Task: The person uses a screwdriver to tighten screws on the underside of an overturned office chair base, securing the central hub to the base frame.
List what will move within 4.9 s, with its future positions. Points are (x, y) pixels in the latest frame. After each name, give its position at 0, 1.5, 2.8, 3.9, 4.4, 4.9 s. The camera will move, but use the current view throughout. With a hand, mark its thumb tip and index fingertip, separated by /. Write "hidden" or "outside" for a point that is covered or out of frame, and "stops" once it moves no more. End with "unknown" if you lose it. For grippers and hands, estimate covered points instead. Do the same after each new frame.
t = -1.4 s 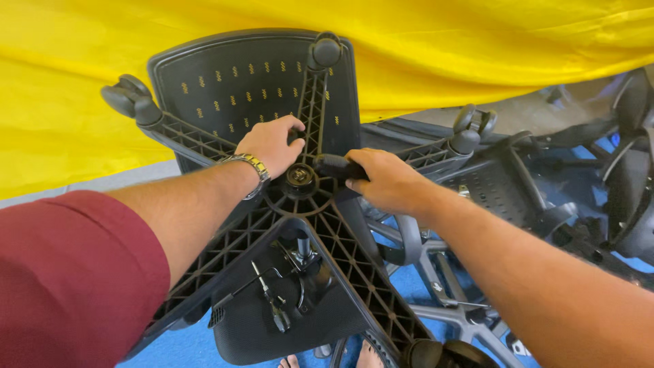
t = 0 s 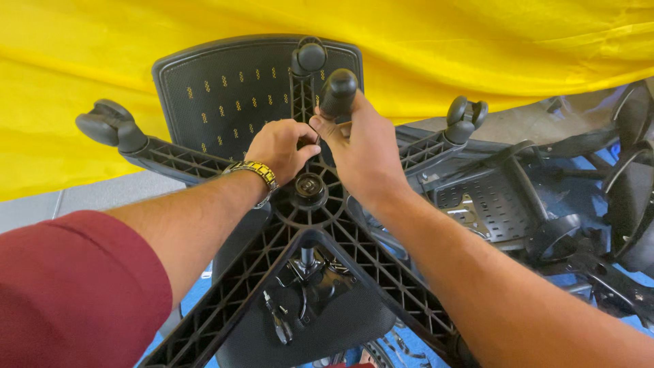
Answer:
black-handled screwdriver: (336, 99) (319, 95) (327, 107) (333, 98) (327, 99) (335, 96)
right hand: (315, 123)/(327, 109) (311, 127)/(306, 103) (310, 134)/(308, 118) (309, 129)/(317, 107) (312, 130)/(321, 96) (304, 124)/(321, 93)

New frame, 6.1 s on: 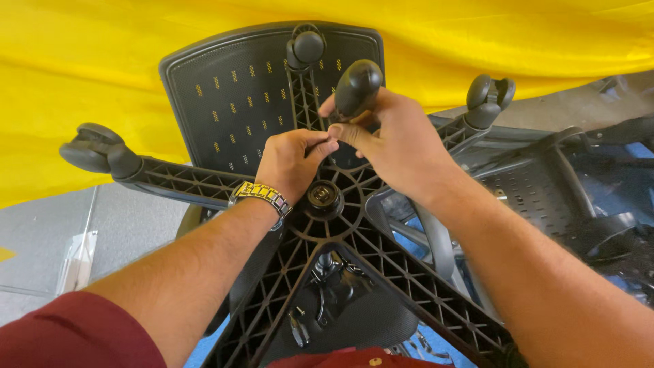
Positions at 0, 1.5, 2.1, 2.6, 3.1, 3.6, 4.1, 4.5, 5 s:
right hand: (330, 134)/(329, 111) (333, 134)/(330, 110) (327, 135)/(334, 110) (325, 132)/(336, 106) (329, 137)/(341, 115) (332, 137)/(344, 114) (328, 136)/(332, 113) (322, 137)/(328, 109) (327, 138)/(339, 110)

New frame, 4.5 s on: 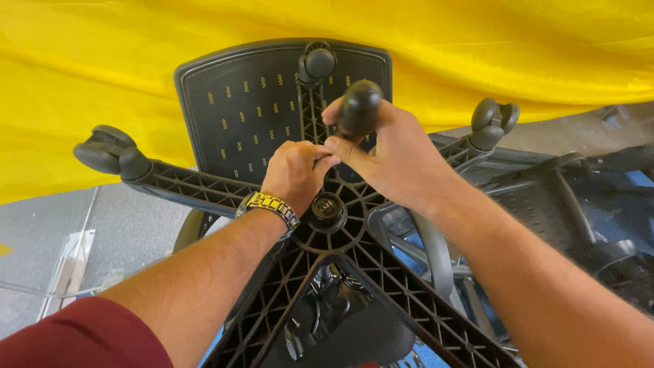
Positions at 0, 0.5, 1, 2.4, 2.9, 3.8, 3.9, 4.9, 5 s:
right hand: (326, 147)/(334, 120) (331, 147)/(344, 121) (329, 150)/(352, 128) (329, 151)/(340, 126) (331, 152)/(341, 124) (328, 154)/(328, 136) (331, 152)/(339, 131) (333, 147)/(348, 125) (331, 149)/(348, 123)

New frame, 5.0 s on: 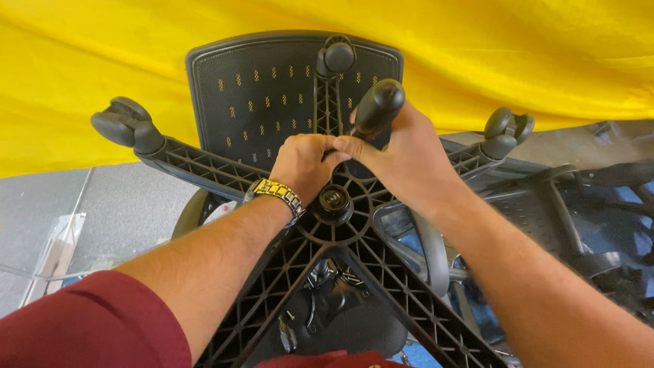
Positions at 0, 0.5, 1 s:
black-handled screwdriver: (376, 111) (366, 101) (363, 113)
right hand: (340, 145)/(358, 120) (340, 138)/(358, 107) (351, 149)/(342, 131)

